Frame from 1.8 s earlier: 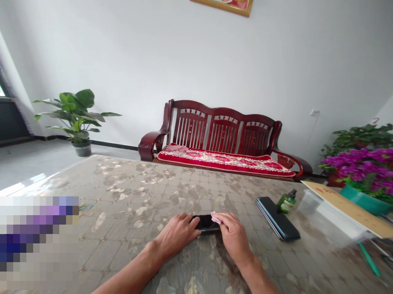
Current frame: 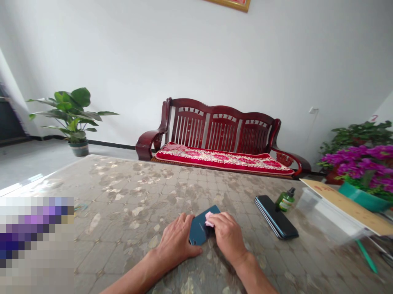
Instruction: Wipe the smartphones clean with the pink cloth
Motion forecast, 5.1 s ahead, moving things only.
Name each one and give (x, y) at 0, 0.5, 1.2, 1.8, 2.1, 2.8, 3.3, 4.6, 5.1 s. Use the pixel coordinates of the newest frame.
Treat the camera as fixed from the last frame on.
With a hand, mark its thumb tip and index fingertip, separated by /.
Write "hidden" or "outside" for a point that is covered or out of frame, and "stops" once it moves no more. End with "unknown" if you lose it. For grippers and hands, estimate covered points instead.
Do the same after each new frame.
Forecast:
blue smartphone: (203, 225) (203, 226) (204, 227) (206, 227) (207, 228) (207, 230) (209, 229) stops
small pink cloth: (209, 219) (209, 220) (212, 218) (213, 218) (201, 229) (204, 224) (204, 224) (202, 234) (215, 217)
left hand: (196, 249)/(195, 222) (195, 244)/(195, 227) (196, 245)/(196, 228) (196, 246)/(197, 228) (197, 246)/(199, 230) (197, 248)/(200, 228) (194, 243)/(200, 216) (200, 250)/(200, 218) (199, 246)/(200, 220)
right hand: (214, 222)/(204, 222) (213, 222)/(205, 223) (216, 220)/(208, 221) (216, 220)/(207, 218) (205, 229)/(197, 232) (209, 226)/(197, 223) (208, 226)/(198, 225) (209, 234)/(200, 238) (221, 222)/(209, 219)

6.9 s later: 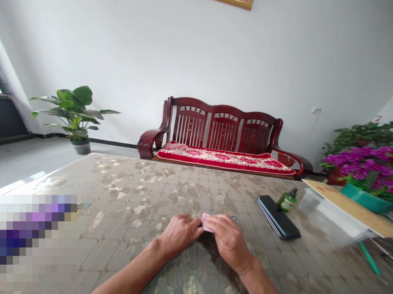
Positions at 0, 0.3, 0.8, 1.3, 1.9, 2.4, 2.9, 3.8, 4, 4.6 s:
blue smartphone: (214, 223) (211, 222) (211, 222) (209, 222) (208, 220) (207, 222) (206, 220) (204, 216) stops
small pink cloth: (206, 222) (217, 214) (208, 218) (214, 214) (220, 210) (225, 207) (217, 212) (223, 214) (226, 212) (231, 207)
left hand: (201, 227)/(195, 231) (201, 222)/(194, 228) (199, 223)/(194, 229) (197, 220)/(193, 225) (193, 216)/(189, 224) (195, 220)/(191, 224) (198, 224)/(192, 226) (193, 218)/(188, 223) (193, 219)/(189, 224) (193, 218)/(192, 223)
right hand: (213, 228)/(202, 224) (222, 219)/(211, 214) (215, 223)/(205, 217) (221, 219)/(212, 212) (228, 215)/(218, 208) (232, 212)/(222, 206) (225, 217)/(214, 212) (225, 213)/(220, 214) (225, 209)/(224, 219) (229, 208)/(225, 204)

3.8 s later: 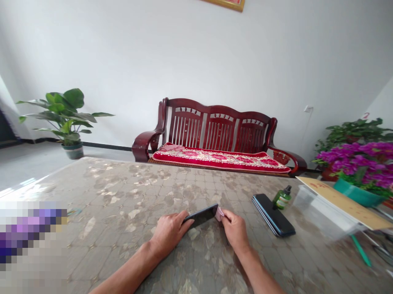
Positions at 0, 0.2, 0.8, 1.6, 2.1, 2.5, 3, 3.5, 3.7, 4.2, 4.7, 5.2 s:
blue smartphone: (200, 217) (201, 217) (203, 217) (202, 225) (202, 226) (200, 226) (201, 225) (202, 222) (202, 219) (199, 219) (200, 224) (203, 224)
small pink cloth: (219, 214) (221, 213) (226, 207) (211, 224) (211, 225) (204, 225) (209, 223) (214, 215) (210, 213) (208, 214) (210, 217) (204, 220)
left hand: (189, 220)/(184, 225) (189, 221)/(185, 226) (188, 219)/(188, 225) (201, 227)/(200, 226) (199, 228)/(201, 225) (199, 227)/(200, 224) (199, 228)/(201, 223) (196, 224)/(198, 221) (194, 222)/(198, 221) (192, 219)/(195, 222) (198, 225)/(199, 223) (198, 227)/(198, 228)
right hand: (220, 213)/(216, 215) (221, 209)/(219, 220) (224, 209)/(221, 204) (215, 226)/(209, 216) (214, 226)/(207, 218) (210, 231)/(202, 221) (215, 226)/(208, 217) (217, 222)/(212, 210) (214, 221)/(209, 210) (210, 223)/(206, 212) (214, 221)/(207, 214) (210, 226)/(201, 216)

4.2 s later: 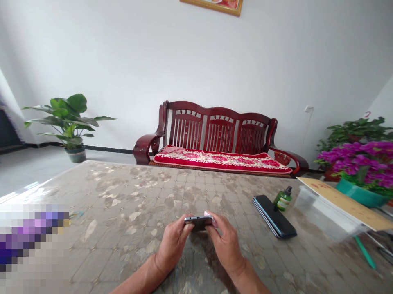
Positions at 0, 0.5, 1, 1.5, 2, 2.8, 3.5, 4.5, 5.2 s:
blue smartphone: (199, 221) (200, 226) (203, 226) (202, 223) (205, 226) (207, 229) (208, 239) stops
small pink cloth: (208, 216) (210, 219) (204, 222) (218, 210) (220, 208) (221, 209) (214, 216) (211, 216) (205, 226)
left hand: (192, 221)/(195, 224) (198, 227)/(199, 225) (198, 229)/(198, 230) (190, 219)/(187, 229) (195, 227)/(191, 236) (204, 247)/(207, 237) (216, 272)/(215, 262) (220, 273)/(217, 265) (215, 275)/(216, 262)
right hand: (210, 225)/(206, 214) (213, 223)/(206, 216) (210, 228)/(201, 218) (226, 214)/(215, 205) (227, 213)/(216, 205) (224, 211)/(219, 206) (220, 218)/(210, 213) (217, 219)/(207, 215) (209, 226)/(203, 229)

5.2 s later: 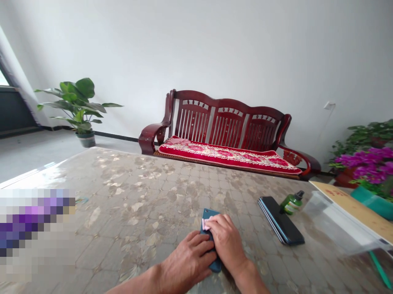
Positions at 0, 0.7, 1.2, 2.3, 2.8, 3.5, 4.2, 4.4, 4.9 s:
blue smartphone: (211, 238) (210, 237) (210, 238) (210, 237) (210, 237) (208, 222) (209, 208) stops
small pink cloth: (206, 224) (208, 211) (206, 214) (213, 216) (211, 216) (206, 204) (208, 204) (207, 198) (205, 199)
left hand: (215, 275)/(216, 262) (215, 273)/(214, 263) (216, 275)/(211, 266) (214, 273)/(213, 263) (214, 272)/(213, 264) (211, 249)/(215, 244) (211, 229)/(212, 224) stops
right hand: (211, 224)/(205, 226) (214, 216)/(206, 214) (213, 218)/(203, 218) (219, 220)/(210, 220) (217, 219)/(208, 219) (211, 207)/(203, 207) (212, 204)/(204, 207) (210, 200)/(204, 202) (208, 199)/(201, 201)

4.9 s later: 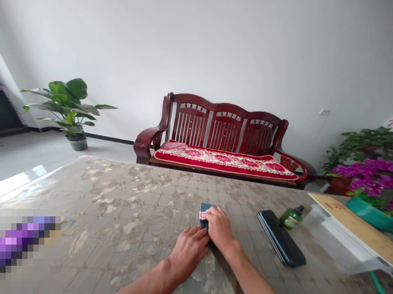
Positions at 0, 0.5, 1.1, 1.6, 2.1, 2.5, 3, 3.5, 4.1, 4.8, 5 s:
small pink cloth: (204, 215) (207, 217) (209, 217) (207, 221) (203, 224) (203, 219) (203, 222) (208, 236) (216, 223) (211, 233) (216, 230)
left hand: (207, 249)/(208, 244) (207, 250)/(209, 243) (207, 249)/(208, 243) (208, 248)/(206, 247) (204, 249)/(205, 249) (206, 248)/(203, 253) (190, 217)/(205, 210) (203, 219)/(218, 215) (189, 229)/(198, 214) (194, 236)/(196, 217) (193, 238)/(195, 219)
right hand: (207, 216)/(200, 217) (211, 218)/(204, 218) (213, 218)/(206, 218) (210, 221)/(203, 223) (206, 223)/(199, 227) (206, 219)/(199, 222) (206, 221)/(200, 223) (210, 233)/(204, 241) (216, 225)/(211, 230) (216, 232)/(208, 237) (219, 231)/(211, 235)

